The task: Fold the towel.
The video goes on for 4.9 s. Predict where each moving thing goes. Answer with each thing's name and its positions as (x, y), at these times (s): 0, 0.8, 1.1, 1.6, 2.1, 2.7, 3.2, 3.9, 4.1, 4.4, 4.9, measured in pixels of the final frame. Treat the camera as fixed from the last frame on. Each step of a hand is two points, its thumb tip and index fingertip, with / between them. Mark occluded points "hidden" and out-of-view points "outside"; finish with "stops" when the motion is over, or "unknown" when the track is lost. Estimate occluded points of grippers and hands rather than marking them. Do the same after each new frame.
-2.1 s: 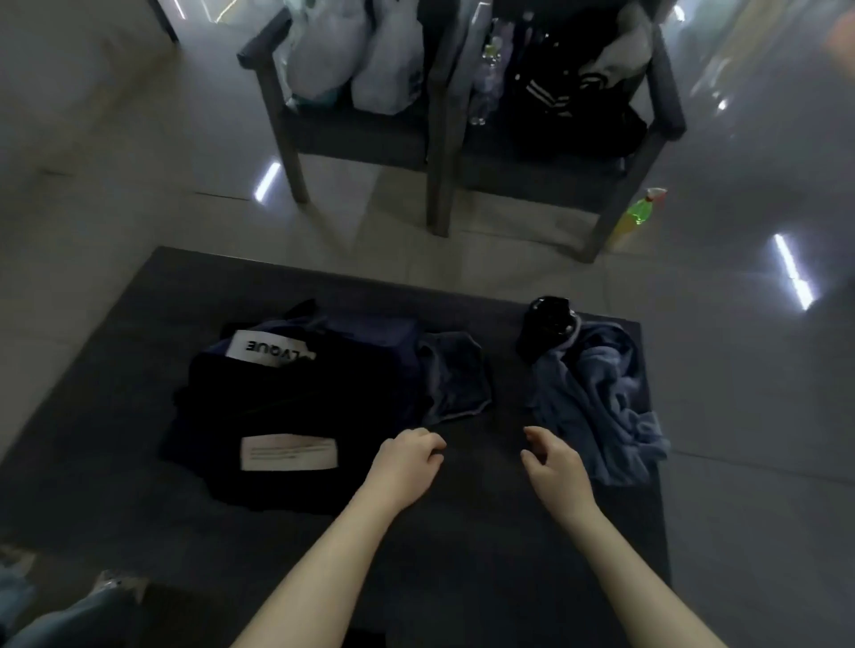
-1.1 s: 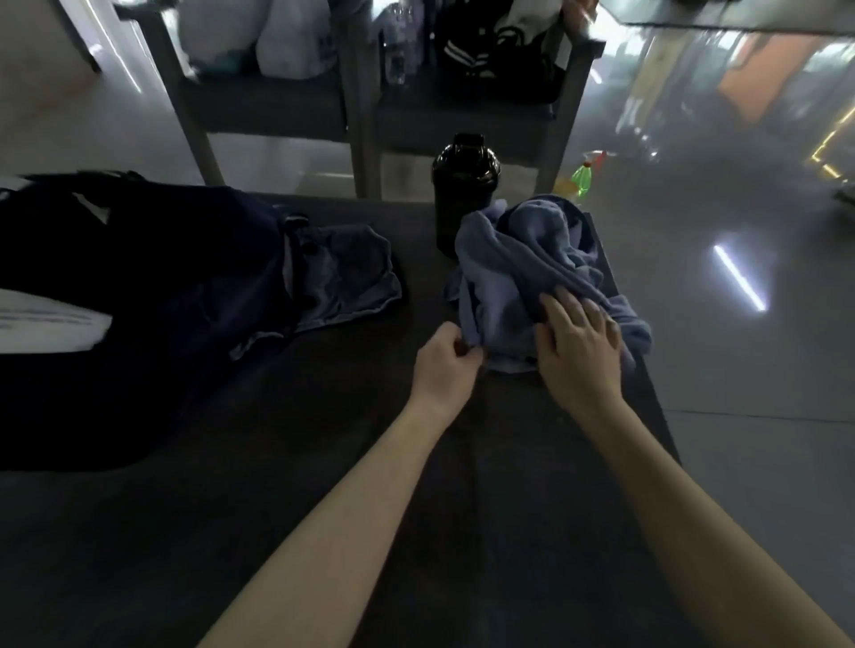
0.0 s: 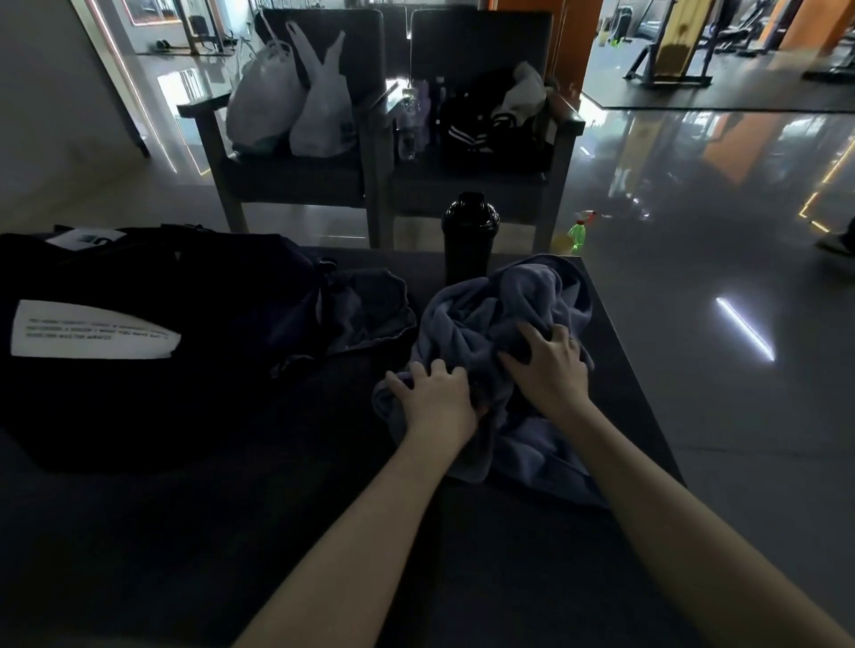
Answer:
blue Yoga Fitness towel: (474, 381) (441, 402) (438, 408) (426, 412) (432, 439) (436, 423) (439, 464) (420, 411) (418, 405) (424, 422) (424, 418)
blue towel: (541, 307) (528, 306) (516, 305) (534, 340) stops
left hand: (474, 395)/(456, 375) (353, 400)/(353, 407) (343, 401)/(377, 398) (317, 404)/(329, 410) (364, 422)/(361, 432) (393, 387)/(360, 392) (382, 396)/(380, 395) (334, 290)/(336, 254) (367, 325)/(342, 268) (398, 398)/(390, 383) (372, 450)/(388, 416)
right hand: (503, 353)/(521, 322) (510, 344)/(530, 329) (473, 360)/(503, 323) (463, 396)/(473, 367) (514, 390)/(517, 390) (491, 382)/(484, 380) (483, 395)/(489, 399) (522, 293)/(513, 266) (487, 303)/(495, 274) (497, 394)/(507, 370) (569, 416)/(548, 390)

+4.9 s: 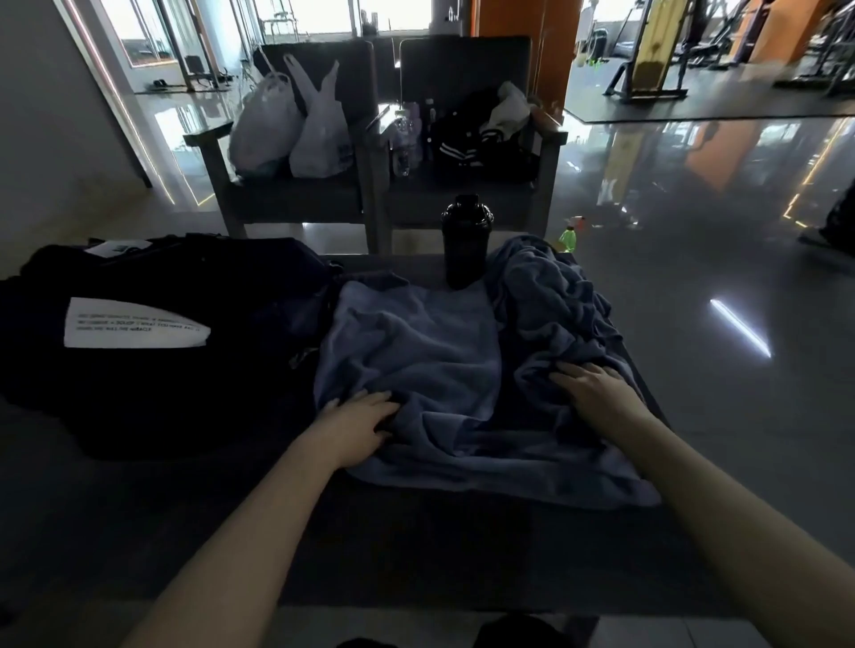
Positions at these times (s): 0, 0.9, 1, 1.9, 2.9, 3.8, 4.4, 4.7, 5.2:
blue Yoga Fitness towel: (434, 398) (446, 412) (446, 411) (447, 425) (445, 453) (447, 519) (451, 524) (439, 464) (431, 443)
left hand: (388, 428)/(401, 398) (334, 424)/(342, 428) (332, 406)/(343, 396) (495, 551)/(500, 514) (438, 587)/(432, 601) outside/(369, 622) (310, 526)/(305, 520) (296, 437)/(305, 440) (335, 432)/(314, 438)
right hand: (568, 389)/(547, 369) (568, 401)/(565, 424) (563, 412)/(557, 428) (591, 515)/(595, 482) (635, 615)/(576, 536) (619, 572)/(625, 577) (643, 495)/(647, 541) (584, 419)/(575, 446) (520, 422)/(521, 397)

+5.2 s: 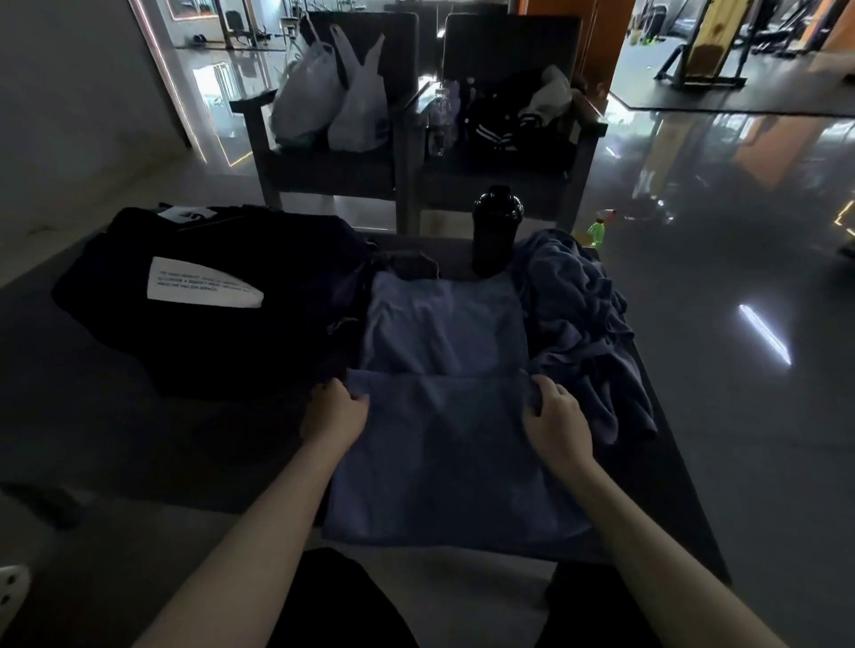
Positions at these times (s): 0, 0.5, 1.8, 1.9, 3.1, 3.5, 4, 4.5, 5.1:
blue Yoga Fitness towel: (448, 412) (440, 412) (441, 413) (442, 414) (449, 405) (450, 399) (442, 445) (442, 449) (443, 455)
left hand: (365, 393)/(345, 397) (340, 418)/(327, 420) (349, 402)/(332, 424) (341, 398)/(330, 415) (395, 322)/(378, 310) (386, 318)/(389, 316) (354, 381)/(351, 381) (367, 378)/(362, 380) (321, 446)/(340, 435)
right hand: (530, 401)/(533, 379) (567, 414)/(570, 404) (538, 403)/(544, 417) (538, 398)/(544, 416) (511, 318)/(520, 310) (514, 314)/(514, 312) (514, 392)/(531, 399) (524, 384)/(515, 383) (540, 468)/(534, 467)

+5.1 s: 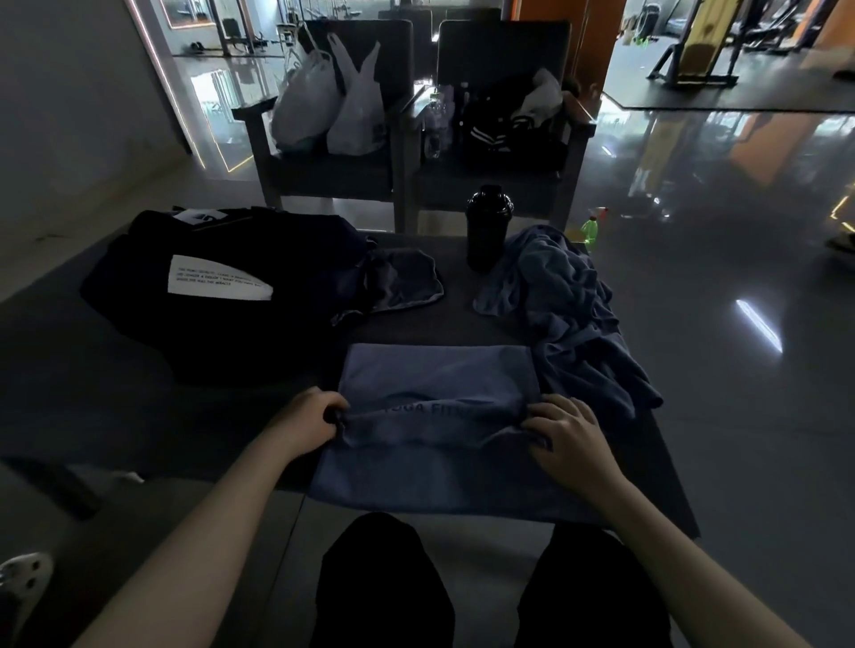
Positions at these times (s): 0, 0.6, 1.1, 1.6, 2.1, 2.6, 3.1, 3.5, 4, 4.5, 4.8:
blue Yoga Fitness towel: (441, 430) (435, 428) (429, 418) (430, 427) (429, 415) (429, 402) (435, 394) (434, 379) (437, 386) (441, 388) (435, 393)
left hand: (328, 425)/(345, 415) (327, 423)/(341, 436) (353, 410)/(354, 383) (334, 481)/(359, 427) (330, 438)/(325, 452) (332, 380)/(331, 371) (353, 364)/(344, 358) (344, 335)/(341, 341) (347, 343)/(331, 346) (422, 378)/(410, 350) (407, 385)/(390, 357)
right hand: (528, 439)/(524, 440) (529, 441)/(519, 438) (508, 444)/(506, 415) (508, 510)/(505, 451) (538, 452)/(537, 464) (537, 387)/(527, 397) (532, 368)/(522, 367) (536, 345)/(528, 342) (530, 360)/(533, 360) (461, 381)/(473, 353) (458, 402)/(471, 377)

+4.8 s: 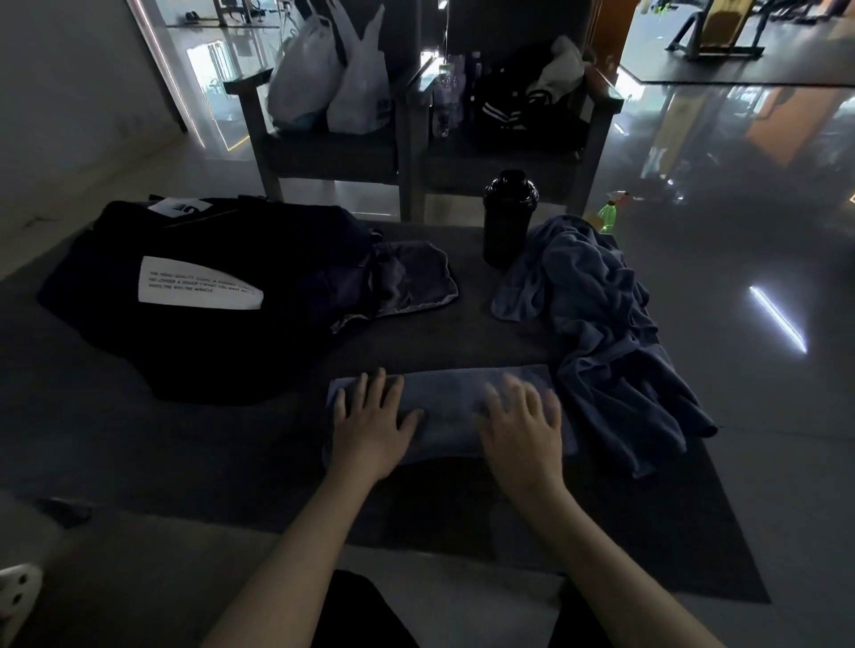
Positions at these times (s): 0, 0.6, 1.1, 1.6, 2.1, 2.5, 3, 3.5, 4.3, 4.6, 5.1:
blue Yoga Fitness towel: (449, 414) (433, 412) (436, 438) (441, 476) (450, 430) (441, 392) (444, 400) (444, 399) (433, 316) (435, 317) (440, 322)
left hand: (417, 406)/(397, 371) (414, 441)/(378, 406) (417, 480)/(396, 437) (368, 496)/(407, 461) (413, 449)/(415, 461) (427, 401)/(419, 404) (422, 387)/(407, 365) (435, 401)/(424, 369) (434, 331)/(422, 308) (433, 333)/(421, 309) (468, 377)/(462, 351)
right hand: (476, 426)/(491, 396) (441, 442)/(452, 399) (477, 506)/(447, 467) (479, 547)/(451, 492) (470, 455)/(474, 441) (478, 392)/(489, 412) (486, 393)/(487, 349) (462, 398)/(468, 366) (448, 327)/(448, 307) (451, 333)/(455, 310) (568, 417)/(587, 392)

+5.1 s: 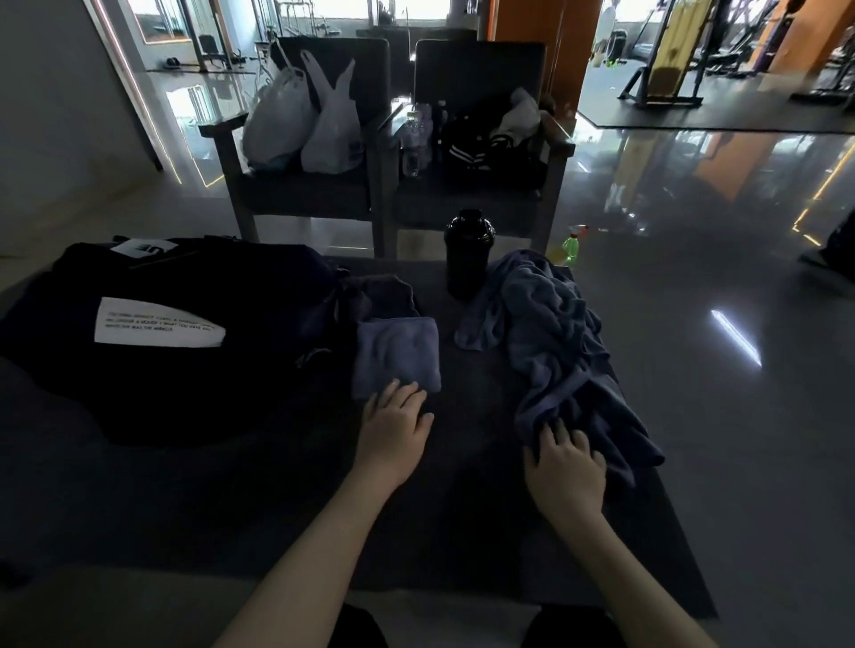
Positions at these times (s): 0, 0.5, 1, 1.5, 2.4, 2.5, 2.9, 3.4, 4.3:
blue towel: (568, 378) (523, 438) (486, 474) (511, 475) (492, 486) (493, 483) (488, 457) (468, 413) (465, 426)
left hand: (429, 407)/(424, 382) (494, 487)/(490, 452) (448, 501)/(411, 479) (525, 457)/(498, 477) (490, 393)/(474, 377) (491, 392)/(485, 383) (483, 312)/(484, 311) (401, 277)/(393, 257) (393, 357)/(390, 348)
right hand: (526, 443)/(544, 417) (551, 475)/(528, 459) (543, 479)/(546, 499) (561, 389)/(555, 388) (555, 388)/(547, 376) (568, 392)/(558, 371) (561, 358)/(559, 328) (543, 325)/(539, 289) (503, 388)/(511, 385)

